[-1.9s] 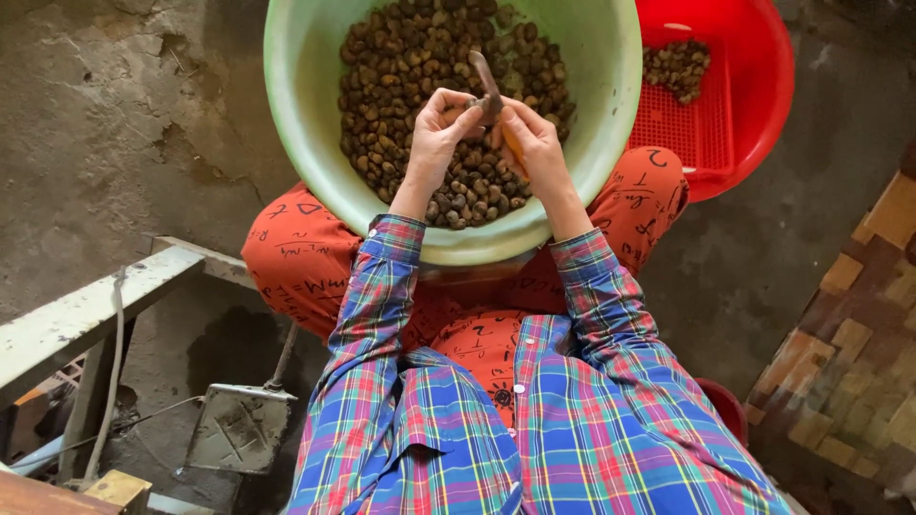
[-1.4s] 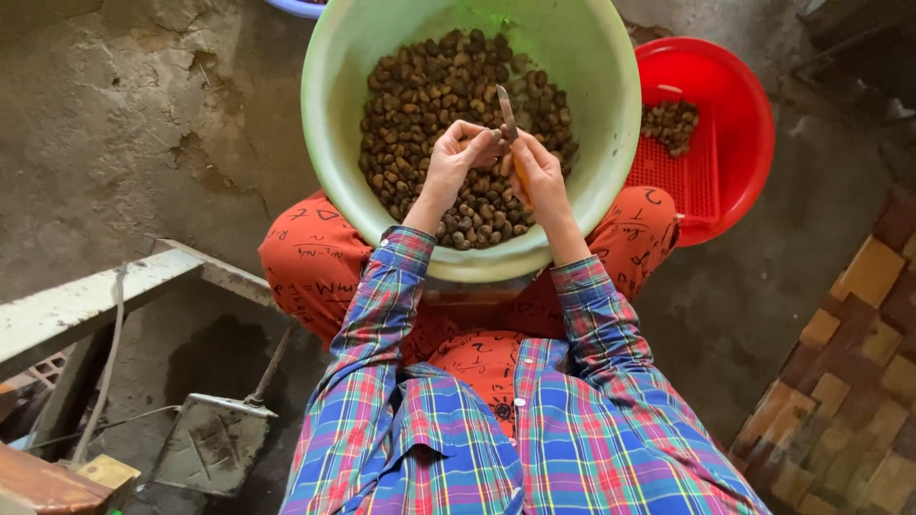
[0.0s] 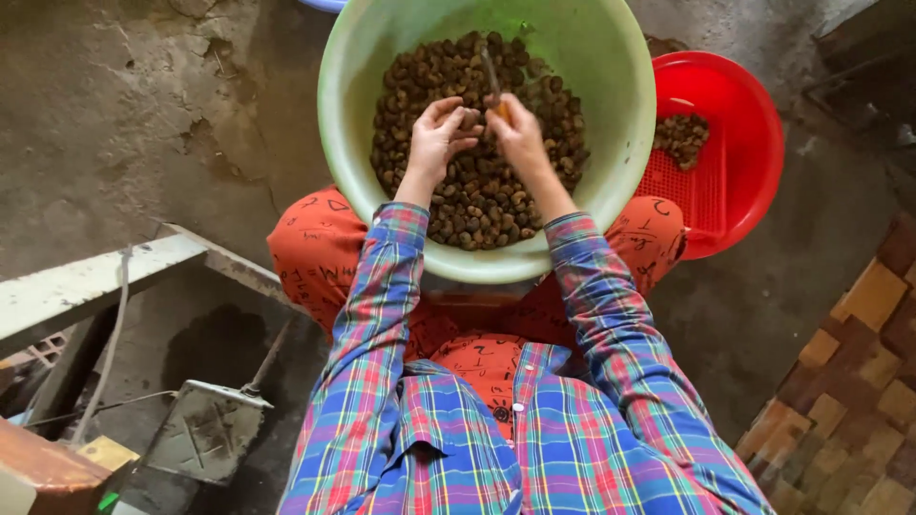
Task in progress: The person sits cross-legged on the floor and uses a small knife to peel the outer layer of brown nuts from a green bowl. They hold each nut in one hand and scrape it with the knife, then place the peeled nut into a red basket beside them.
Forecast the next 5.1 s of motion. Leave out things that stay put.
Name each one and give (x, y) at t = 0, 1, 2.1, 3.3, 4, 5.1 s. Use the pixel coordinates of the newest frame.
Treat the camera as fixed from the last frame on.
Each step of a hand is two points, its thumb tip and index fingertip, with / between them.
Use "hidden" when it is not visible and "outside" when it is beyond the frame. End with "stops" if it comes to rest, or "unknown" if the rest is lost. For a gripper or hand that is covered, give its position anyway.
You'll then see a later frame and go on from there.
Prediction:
small knife with orange handle: (495, 92) (494, 109) (483, 119) (467, 121) stops
brown nut: (469, 117) (476, 106) (473, 108) (460, 98) (457, 96) (453, 92)
left hand: (458, 112)/(458, 102) (465, 116)/(465, 105) (469, 113)/(463, 109) (447, 103)/(455, 94) (449, 100)/(447, 86) (441, 98)/(445, 79)
right hand: (490, 117)/(485, 104) (504, 109)/(486, 101) (494, 116)/(482, 101) (473, 138)/(463, 115) (473, 133)/(465, 102) (466, 142)/(460, 113)

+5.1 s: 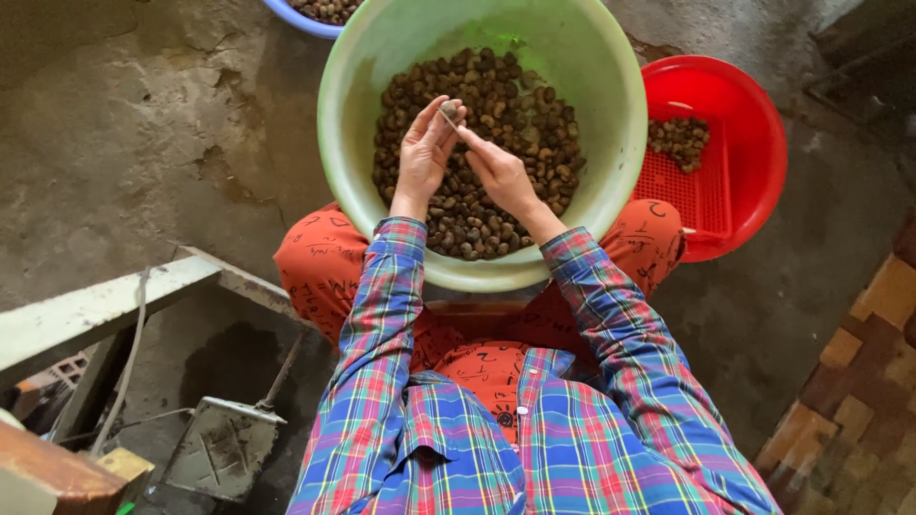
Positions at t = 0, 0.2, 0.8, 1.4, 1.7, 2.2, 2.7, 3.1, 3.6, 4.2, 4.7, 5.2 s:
small knife with orange handle: (464, 136) (463, 134) (464, 126) (469, 128) (469, 128) (463, 134) (468, 128) (466, 132) (460, 140) (481, 128) (476, 133) (509, 114)
brown nut: (449, 109) (449, 111) (445, 106) (447, 108) (448, 107) (447, 107) (449, 111) (445, 107) (440, 111) (457, 111) (470, 124) hidden
left hand: (439, 115)/(441, 96) (438, 116)/(441, 98) (435, 118)/(440, 93) (439, 119)/(443, 94) (439, 119)/(443, 94) (435, 119)/(442, 95) (437, 121)/(444, 98) (435, 118)/(438, 92) (424, 114)/(432, 101) (445, 120)/(445, 95) (462, 131)/(462, 114) (483, 140)/(486, 139)
right hand: (464, 156)/(457, 129) (465, 152)/(456, 126) (470, 155)/(464, 121) (475, 152)/(469, 120) (476, 153)/(469, 121) (469, 161)/(461, 129) (473, 152)/(467, 121) (470, 159)/(464, 126) (466, 165)/(457, 137) (487, 142)/(483, 117) (482, 143)/(477, 117) (500, 133)/(504, 128)

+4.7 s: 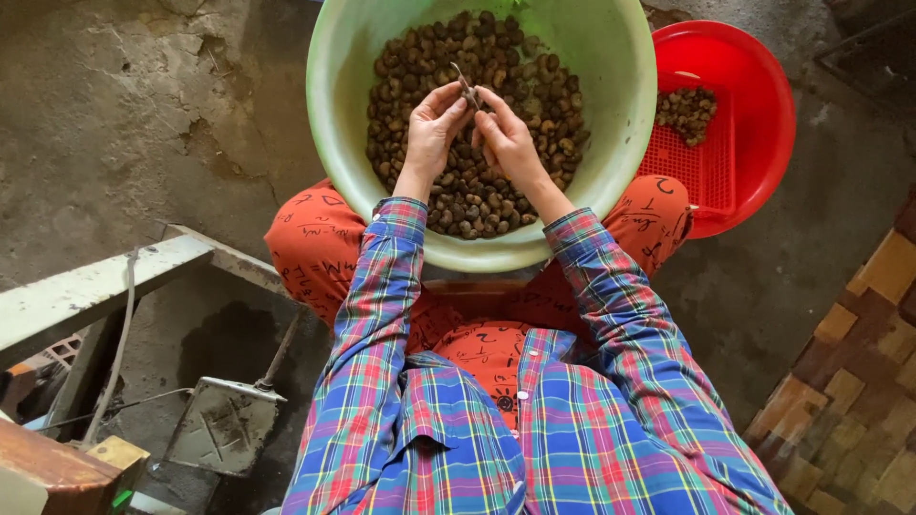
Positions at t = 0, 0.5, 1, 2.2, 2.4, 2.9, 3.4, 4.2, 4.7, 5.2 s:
small knife with orange handle: (475, 106) (511, 85) (757, 128) (478, 111) (487, 110) (476, 108) (492, 98) (471, 109) (479, 120) (484, 113)
left hand: (460, 103)/(460, 85) (483, 114)/(486, 113) (488, 64)/(496, 51) (456, 104)/(454, 86) (458, 106)/(455, 90) (451, 96)/(446, 80) (464, 96)/(459, 72) (442, 90)/(447, 67) (448, 93)/(455, 73) (458, 98)/(462, 73)
right hand: (482, 117)/(477, 88) (501, 106)/(506, 100) (738, 134)/(761, 120) (486, 105)/(480, 88) (495, 95)/(479, 83) (478, 98)/(472, 72) (501, 91)/(489, 76) (474, 117)/(466, 82) (479, 111)/(475, 69) (486, 107)/(480, 72)

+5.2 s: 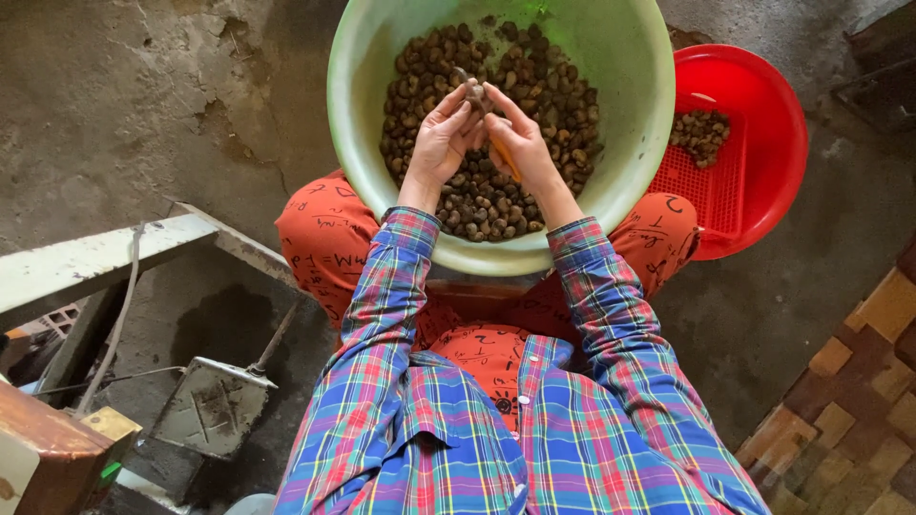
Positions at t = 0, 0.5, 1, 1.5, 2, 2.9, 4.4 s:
small knife with orange handle: (488, 123) (495, 115) (479, 114) (485, 113) (562, 93) (511, 111) hidden
brown nut: (475, 93) (475, 97) (473, 100) (467, 93) (563, 74) hidden hidden
left hand: (465, 106)/(469, 81) (462, 107)/(468, 85) (460, 103)/(464, 94) (456, 108)/(462, 98) (423, 69)/(427, 64) (472, 106)/(473, 83) (448, 87)/(456, 84)
right hand: (491, 118)/(487, 83) (504, 108)/(486, 90) (482, 122)/(481, 87) (492, 116)/(479, 96) (577, 81)/(563, 67) (519, 100)/(505, 86) (517, 84)/(508, 75)

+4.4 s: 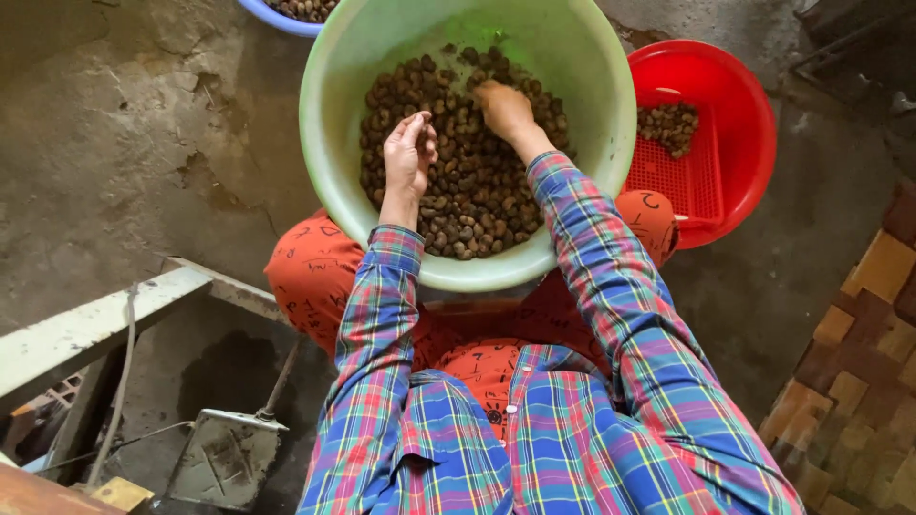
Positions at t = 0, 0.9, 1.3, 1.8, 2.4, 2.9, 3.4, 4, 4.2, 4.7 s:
small knife with orange handle: hidden (491, 112) (481, 146) (476, 142) (479, 150) (473, 154) (474, 157) (483, 153) stops
left hand: (417, 118)/(424, 113) (465, 130)/(468, 120) (457, 129)/(459, 118) (462, 136)/(463, 127) (451, 124)/(450, 115) (454, 139)/(452, 123) (452, 141)/(451, 124) (446, 131)/(445, 115) stops
right hand: (486, 104)/(477, 97) (472, 126)/(474, 123) (481, 125)/(471, 108) (478, 131)/(469, 116) (478, 131)/(470, 115) (473, 140)/(464, 122) (479, 141)/(468, 125) (486, 134)/(468, 119) stops

